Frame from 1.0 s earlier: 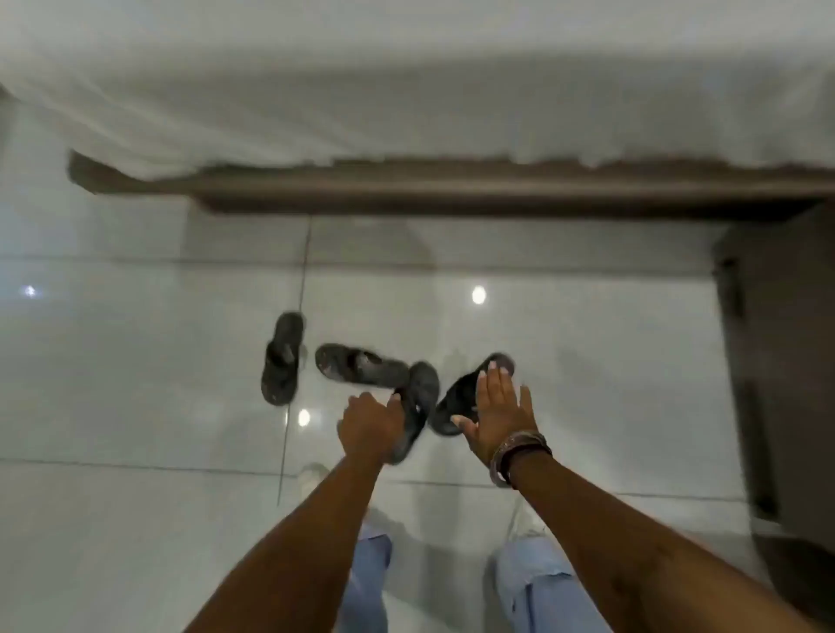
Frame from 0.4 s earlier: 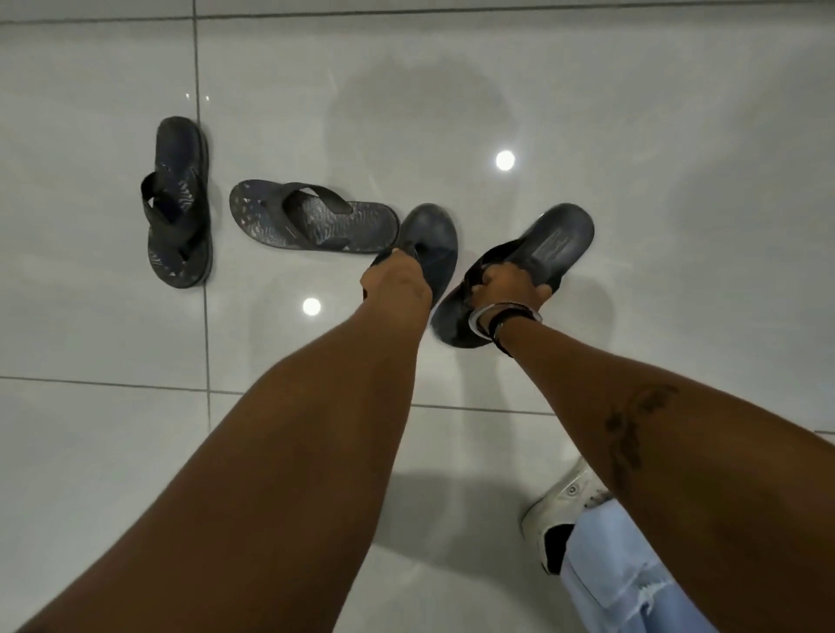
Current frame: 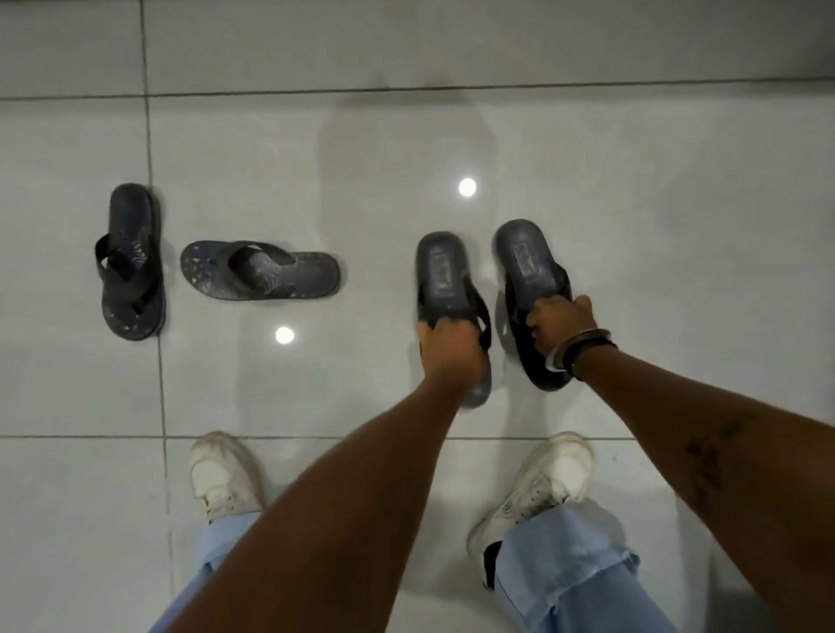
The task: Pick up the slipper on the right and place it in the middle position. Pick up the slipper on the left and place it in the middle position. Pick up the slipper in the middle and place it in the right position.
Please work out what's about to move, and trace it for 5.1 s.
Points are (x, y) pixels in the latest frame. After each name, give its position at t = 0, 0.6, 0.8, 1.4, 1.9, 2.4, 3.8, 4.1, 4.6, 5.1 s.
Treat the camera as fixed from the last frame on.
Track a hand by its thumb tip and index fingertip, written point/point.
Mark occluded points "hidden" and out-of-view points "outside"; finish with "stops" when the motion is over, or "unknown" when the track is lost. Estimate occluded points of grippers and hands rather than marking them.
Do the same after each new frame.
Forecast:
gray patterned flip-flop: (132, 262) (132, 262) (132, 262) (134, 254) (152, 272) (139, 271) (123, 189) stops
gray patterned flip-flop: (261, 271) (261, 271) (261, 271) (259, 272) (215, 279) (210, 276) (178, 183) stops
black flip-flop with heel logo: (453, 317) (487, 313) (487, 313) (487, 313) (487, 313) (487, 313) (487, 313) (480, 312) (503, 249) (508, 185)
black flip-flop with heel logo: (535, 303) (561, 306) (561, 306) (561, 306) (561, 306) (561, 306) (561, 306) (562, 304) (570, 241) (587, 176)
left hand: (471, 346)/(475, 352) (458, 312)/(463, 314) (269, 301)/(272, 289) (135, 278)/(142, 275) (151, 281)/(160, 283) (183, 266)/(160, 280) (197, 191)/(166, 182) (378, 263)/(361, 218) (395, 297)/(396, 237) (396, 296)/(396, 237)
right hand: (539, 331)/(534, 327) (498, 335)/(502, 325) (347, 307)/(367, 295) (200, 265)/(228, 258) (193, 307)/(194, 299) (249, 287)/(258, 250) (292, 313)/(307, 257) (476, 309)/(506, 283) (540, 253)/(537, 259) (542, 183)/(553, 183)

